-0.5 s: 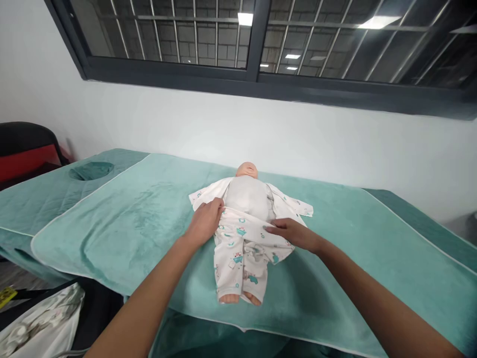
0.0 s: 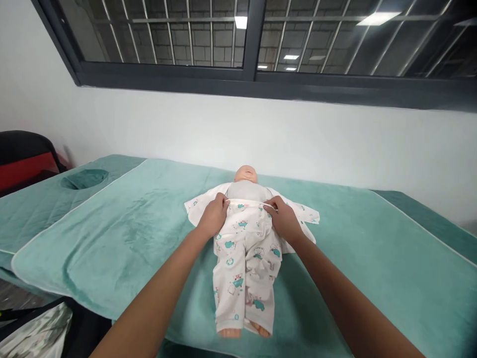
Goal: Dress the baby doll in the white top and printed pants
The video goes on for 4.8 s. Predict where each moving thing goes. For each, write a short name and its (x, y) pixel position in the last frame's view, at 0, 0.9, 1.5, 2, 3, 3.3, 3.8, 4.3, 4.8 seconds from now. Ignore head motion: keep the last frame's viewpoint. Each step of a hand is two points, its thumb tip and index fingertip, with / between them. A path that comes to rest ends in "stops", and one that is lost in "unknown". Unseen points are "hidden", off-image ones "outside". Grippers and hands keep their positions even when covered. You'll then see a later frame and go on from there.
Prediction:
printed baby pants: (245, 259) (247, 244) (249, 245) (247, 245) (252, 244) (252, 240) stops
left hand: (228, 201)/(228, 204) (227, 213)/(231, 211) (227, 209)/(230, 206) unknown
right hand: (268, 205)/(269, 208) (268, 210)/(269, 215) (268, 212)/(270, 211) (267, 209)/(267, 204) (265, 191)/(265, 191) (259, 186)/(255, 187) (255, 178)/(261, 187) (254, 182)/(256, 188) (255, 180)/(256, 186)

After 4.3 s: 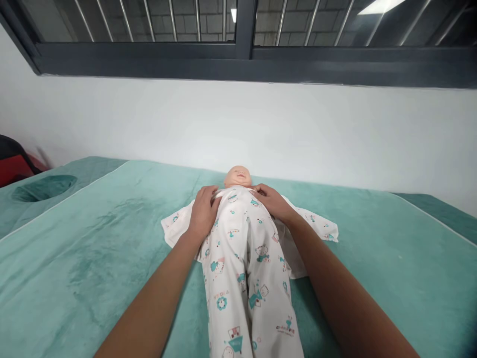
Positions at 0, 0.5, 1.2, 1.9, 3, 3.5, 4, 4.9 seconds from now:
printed baby pants: (247, 266) (248, 264) (247, 272) (245, 278) (241, 284) (236, 278) (234, 275) (252, 265)
left hand: (219, 197)/(220, 193) (210, 193)/(213, 195) (220, 196)/(224, 192) (265, 193)/(258, 190) (267, 202)/(268, 197) (264, 210)/(267, 207) (203, 223)/(208, 219) (225, 223)/(230, 218)
right hand: (251, 191)/(255, 198) (253, 188)/(255, 195) (268, 217)/(260, 213) (272, 208)/(266, 210) (268, 227)/(260, 224) (266, 226)/(257, 224) (262, 229)/(258, 232) (254, 225)/(249, 215)

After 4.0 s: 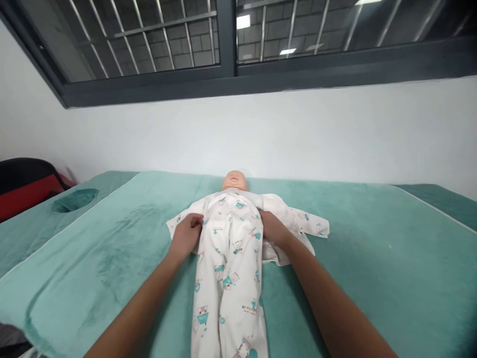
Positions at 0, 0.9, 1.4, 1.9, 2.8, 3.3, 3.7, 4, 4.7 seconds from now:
printed baby pants: (230, 266) (242, 254) (234, 256) (240, 256) (236, 260) (225, 265) (224, 265) (221, 285) (226, 277)
left hand: (201, 221)/(206, 218) (219, 220)/(223, 216) (216, 217)/(217, 220) unknown
right hand: (254, 225)/(250, 227) (242, 220)/(240, 212) unknown

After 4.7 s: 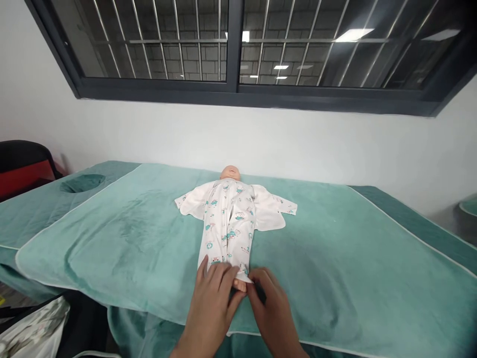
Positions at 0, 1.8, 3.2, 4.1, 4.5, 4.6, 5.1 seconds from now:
white printed baby top: (232, 201) (232, 201) (228, 201) (233, 205) (230, 203) (231, 206) (233, 212)
printed baby pants: (229, 226) (229, 236) (234, 248) stops
left hand: (239, 288)/(242, 271) (215, 221)/(217, 216) (186, 209)/(186, 209) (221, 207)/(223, 209) (232, 206)/(236, 212) (221, 195)/(226, 199) (231, 177)/(235, 178)
right hand: (251, 283)/(247, 287) (238, 230)/(235, 222) (243, 207)/(242, 206) (223, 184)/(227, 185) (226, 178)/(226, 179) (234, 174)/(231, 174) (237, 183)/(242, 189)

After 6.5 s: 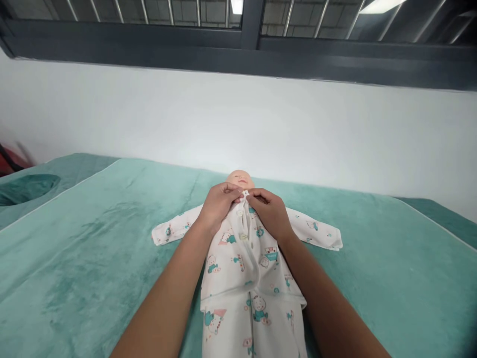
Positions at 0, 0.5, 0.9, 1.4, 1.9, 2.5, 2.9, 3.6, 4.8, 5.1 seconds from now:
left hand: (245, 193)/(243, 193) (247, 195)/(245, 196) (246, 192)/(242, 195) (245, 198)/(243, 192) (244, 203)/(243, 191) (245, 200)/(246, 190) (245, 197)/(248, 194) (249, 197)/(244, 200) (242, 210)/(240, 215) (244, 210)/(245, 215)
right hand: (251, 197)/(247, 198) (250, 198)/(247, 200) (249, 198)/(244, 202) (247, 202)/(249, 197) (248, 201)/(249, 196) (249, 201)/(246, 194) (249, 200)/(249, 194) (249, 200)/(248, 199) (252, 217)/(260, 227) (252, 210)/(254, 220)

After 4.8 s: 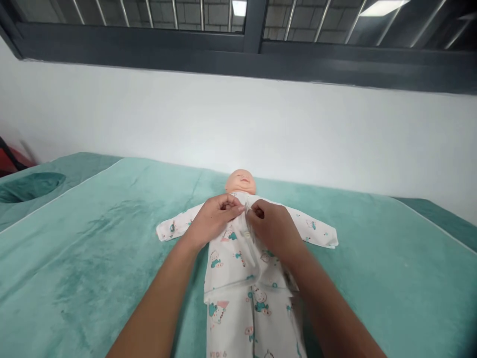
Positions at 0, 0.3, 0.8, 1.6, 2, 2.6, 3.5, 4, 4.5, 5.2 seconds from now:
left hand: (244, 206)/(242, 212) (247, 207)/(247, 211) (250, 206)/(248, 213) (247, 214)/(248, 211) (243, 214)/(248, 212) (242, 216)/(245, 207) (246, 207)/(243, 209) (251, 238)/(248, 239) (254, 233)/(251, 238) (260, 232)/(257, 229)
right hand: (253, 213)/(261, 223) (254, 207)/(256, 217) (253, 206)/(254, 216) (248, 216)/(252, 213) (248, 216)/(251, 213) (249, 216)/(251, 210) (254, 208)/(257, 216) (254, 251)/(261, 252) (265, 229)/(271, 240) (259, 229)/(264, 247)

